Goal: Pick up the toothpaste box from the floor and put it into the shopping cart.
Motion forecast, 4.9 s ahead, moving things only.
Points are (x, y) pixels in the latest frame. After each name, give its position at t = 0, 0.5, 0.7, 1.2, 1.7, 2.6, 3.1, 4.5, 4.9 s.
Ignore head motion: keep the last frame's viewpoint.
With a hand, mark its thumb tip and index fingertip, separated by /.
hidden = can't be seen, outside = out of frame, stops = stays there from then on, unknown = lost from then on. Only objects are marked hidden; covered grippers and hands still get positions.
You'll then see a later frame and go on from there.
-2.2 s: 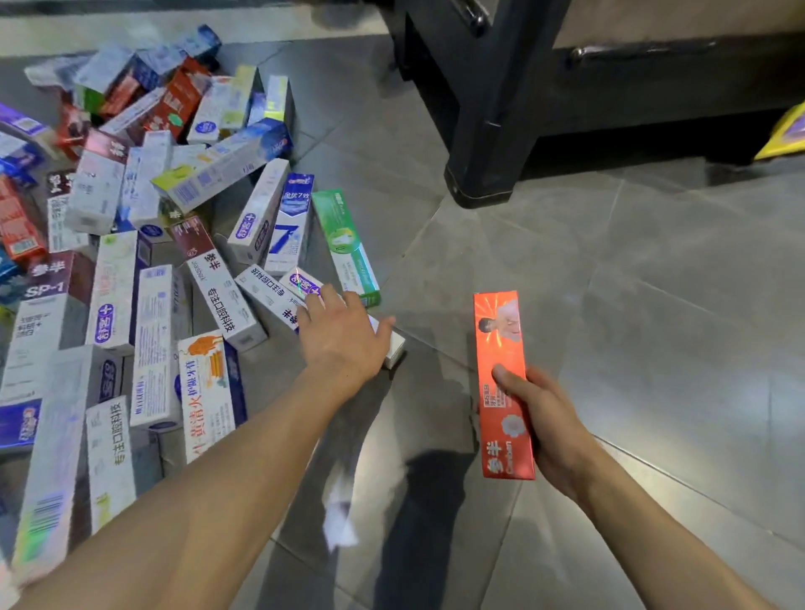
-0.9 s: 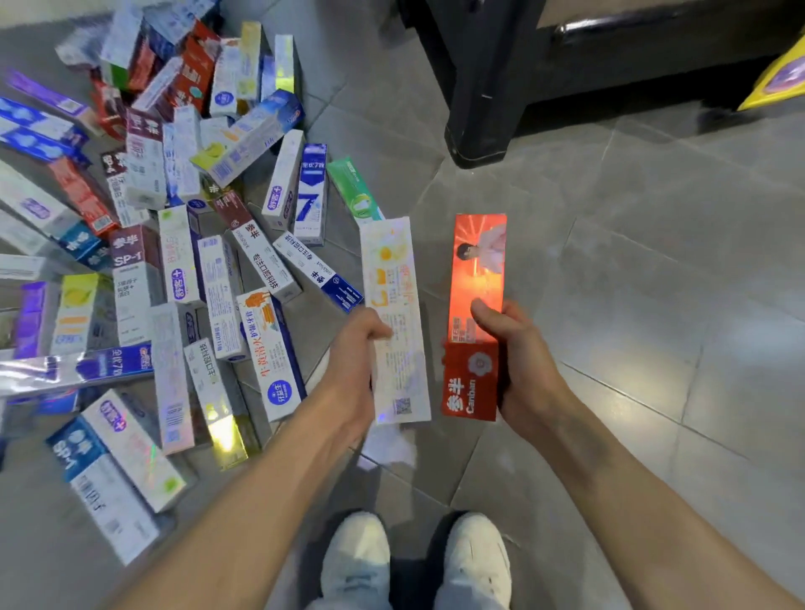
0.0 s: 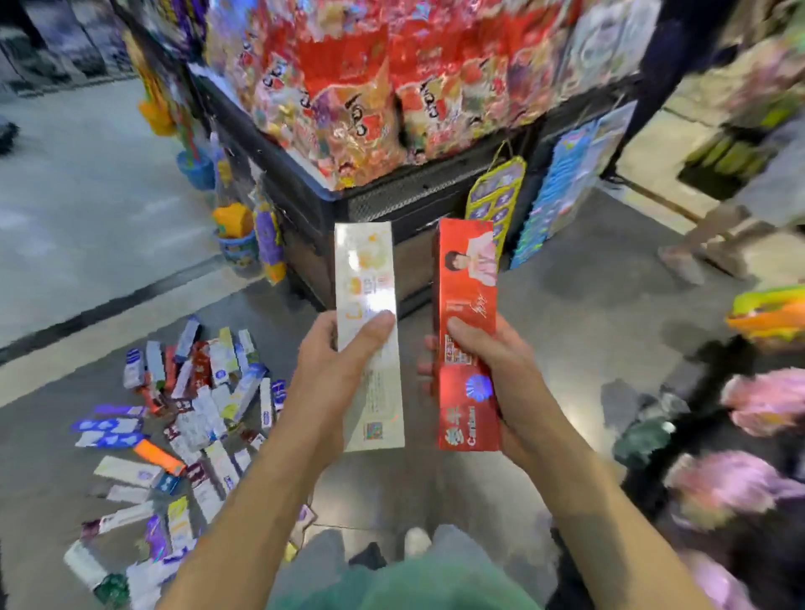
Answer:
red Canban toothpaste box: (468, 335) outside hidden hidden hidden outside outside hidden hidden
white holographic toothpaste box: (369, 336) outside outside hidden outside outside outside hidden hidden
left hand: (395, 313)/(381, 316) outside unknown
right hand: (440, 328)/(442, 317) outside unknown

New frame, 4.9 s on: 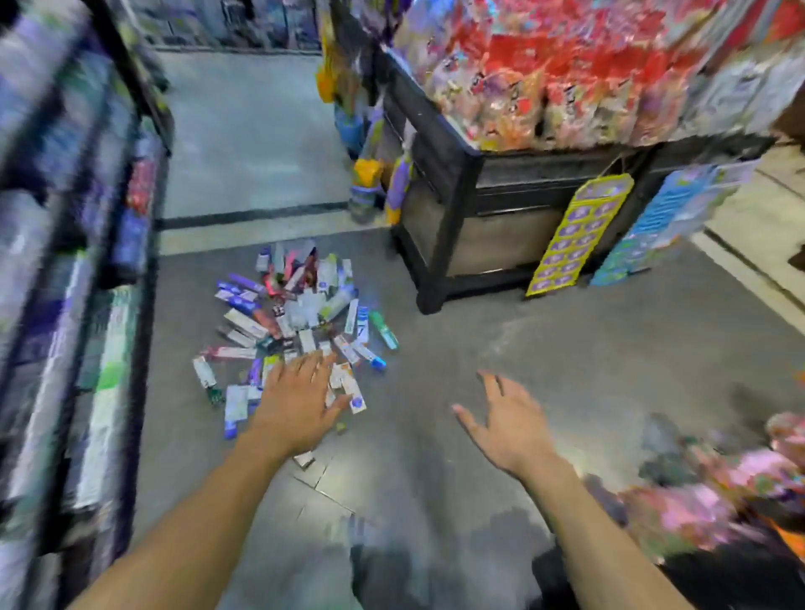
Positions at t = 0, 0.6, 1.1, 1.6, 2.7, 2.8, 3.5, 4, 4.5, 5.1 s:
white and gold SP-3 toothpaste box: hidden (333, 406) (333, 406) (333, 406) (337, 403) (336, 398) (320, 290) (363, 146) (402, 126) outside
white toothpaste box with orange picture: (351, 387) (351, 387) (351, 387) (351, 388) (366, 390) (364, 387) (363, 287) (414, 154) (464, 160) outside
left hand: (348, 393)/(327, 364) (305, 353)/(285, 346) (330, 399)/(319, 391) (333, 397)/(324, 382) (338, 397)/(330, 397) (335, 394)/(329, 392) (328, 279)/(323, 282) (376, 130)/(358, 141) (424, 106)/(410, 122) outside
right hand: (455, 401)/(480, 366) (359, 336)/(374, 323) (351, 392)/(360, 383) (341, 397)/(356, 385) (359, 393)/(371, 384) (356, 391)/(367, 381) (349, 290)/(360, 281) (398, 146)/(399, 145) (436, 146)/(455, 145) outside

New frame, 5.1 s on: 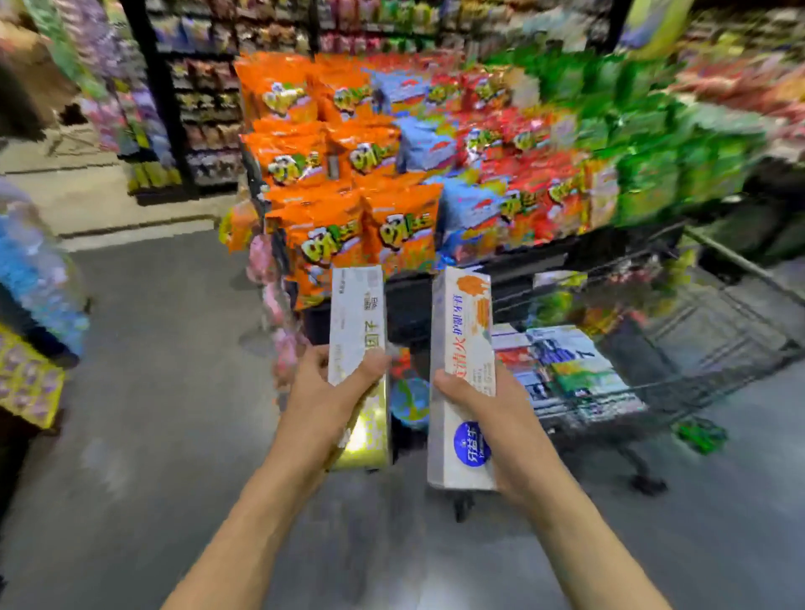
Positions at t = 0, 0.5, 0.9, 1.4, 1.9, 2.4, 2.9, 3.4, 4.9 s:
white and gold SP-3 toothpaste box: (358, 367) (613, 371) (602, 346) (541, 363) (511, 376) (508, 372) (508, 372) (508, 372) hidden
white toothpaste box with orange picture: (463, 379) (760, 415) (708, 362) (616, 343) (571, 359) (536, 389) (518, 397) (523, 380) hidden
left hand: (400, 354)/(362, 349) (669, 378)/(608, 361) (621, 358)/(594, 327) (550, 372)/(530, 357) (508, 391)/(500, 364) (495, 361)/(468, 351) (494, 362)/(468, 347) (499, 363)/(473, 351) outside
right hand: (429, 382)/(445, 360) (740, 406)/(731, 399) (686, 358)/(691, 353) (604, 349)/(601, 338) (574, 369)/(572, 353) (559, 399)/(537, 378) (535, 405)/(516, 381) (536, 382)/(528, 370) outside

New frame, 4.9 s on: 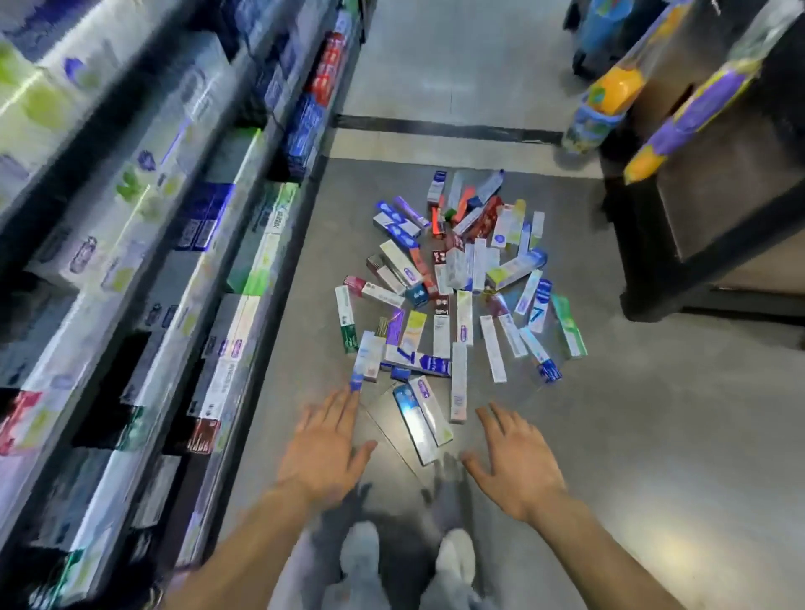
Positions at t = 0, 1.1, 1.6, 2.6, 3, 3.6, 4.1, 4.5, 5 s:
blue and white SP-1 toothpaste box: (415, 424) (415, 424) (411, 431) (402, 397) (433, 347) hidden hidden hidden hidden
white and purple Saky toothpaste box: (431, 410) (428, 408) (437, 408) (444, 386) (497, 334) hidden hidden hidden hidden
left hand: (377, 433)/(352, 386) (390, 409)/(384, 382) (404, 414)/(388, 415) (418, 384)/(408, 375) (461, 330)/(439, 310) unknown
right hand: (466, 446)/(478, 402) (424, 418)/(435, 412) (427, 416)/(444, 408) (426, 396)/(446, 381) (465, 351)/(496, 321) unknown

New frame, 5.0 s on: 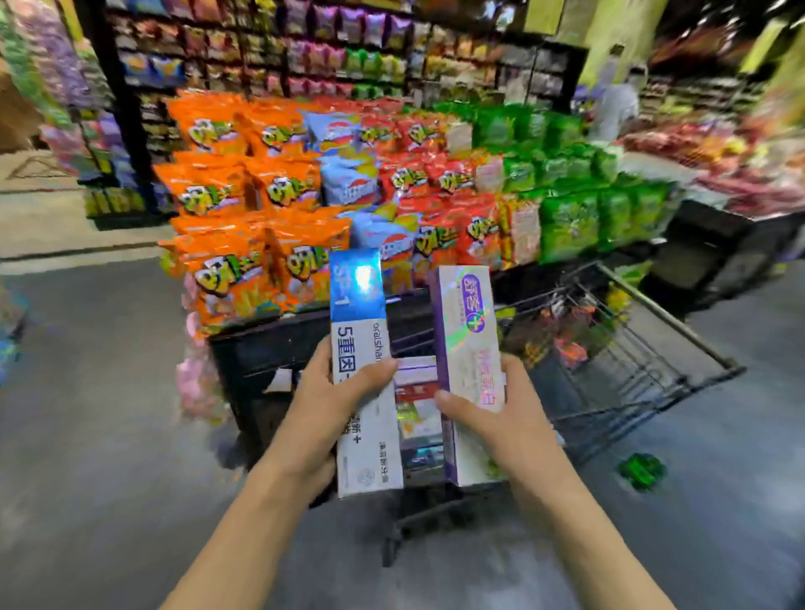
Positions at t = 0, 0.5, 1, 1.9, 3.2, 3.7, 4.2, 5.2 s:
blue and white SP-1 toothpaste box: (365, 372) (462, 348) (460, 377) (448, 444) (451, 446) (451, 446) (451, 446) hidden
white and purple Saky toothpaste box: (469, 375) (561, 344) (516, 351) (513, 374) (488, 358) (491, 349) (491, 349) hidden
left hand: (395, 371)/(379, 343) (494, 351)/(478, 328) (468, 387)/(459, 365) (449, 455)/(442, 423) (452, 378)/(436, 362) (455, 375)/(441, 357) (421, 329)/(389, 315) outside
right hand: (430, 402)/(466, 364) (538, 360)/(557, 345) (502, 372)/(515, 357) (506, 395)/(512, 382) (497, 369)/(492, 351) (486, 365)/(488, 350) (434, 332)/(432, 318) outside

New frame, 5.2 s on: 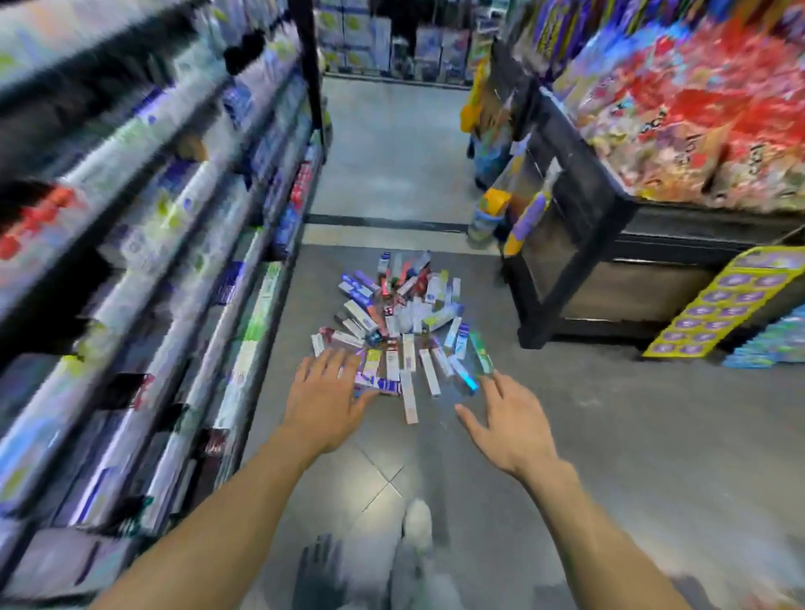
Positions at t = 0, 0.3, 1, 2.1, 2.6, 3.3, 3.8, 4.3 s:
white and blue Crest 7 toothpaste box: (376, 384) (376, 384) (376, 384) (376, 383) (373, 383) (369, 385) (368, 337) (410, 200)
white and gold SP-3 toothpaste box: hidden hidden (343, 373) (343, 373) (346, 376) (343, 378) (341, 333) (369, 195)
left hand: (371, 393)/(347, 381) (355, 338)/(332, 333) (309, 316)/(298, 318) (346, 385)/(337, 374) (352, 383)/(340, 380) (338, 386)/(338, 390) (339, 349)/(340, 345) (368, 213)/(364, 182)
right hand: (458, 402)/(480, 379) (417, 342)/(430, 320) (358, 319)/(372, 315) (370, 392)/(375, 380) (364, 381)/(373, 374) (363, 380)/(367, 378) (363, 331)/(366, 330) (401, 185)/(405, 196)

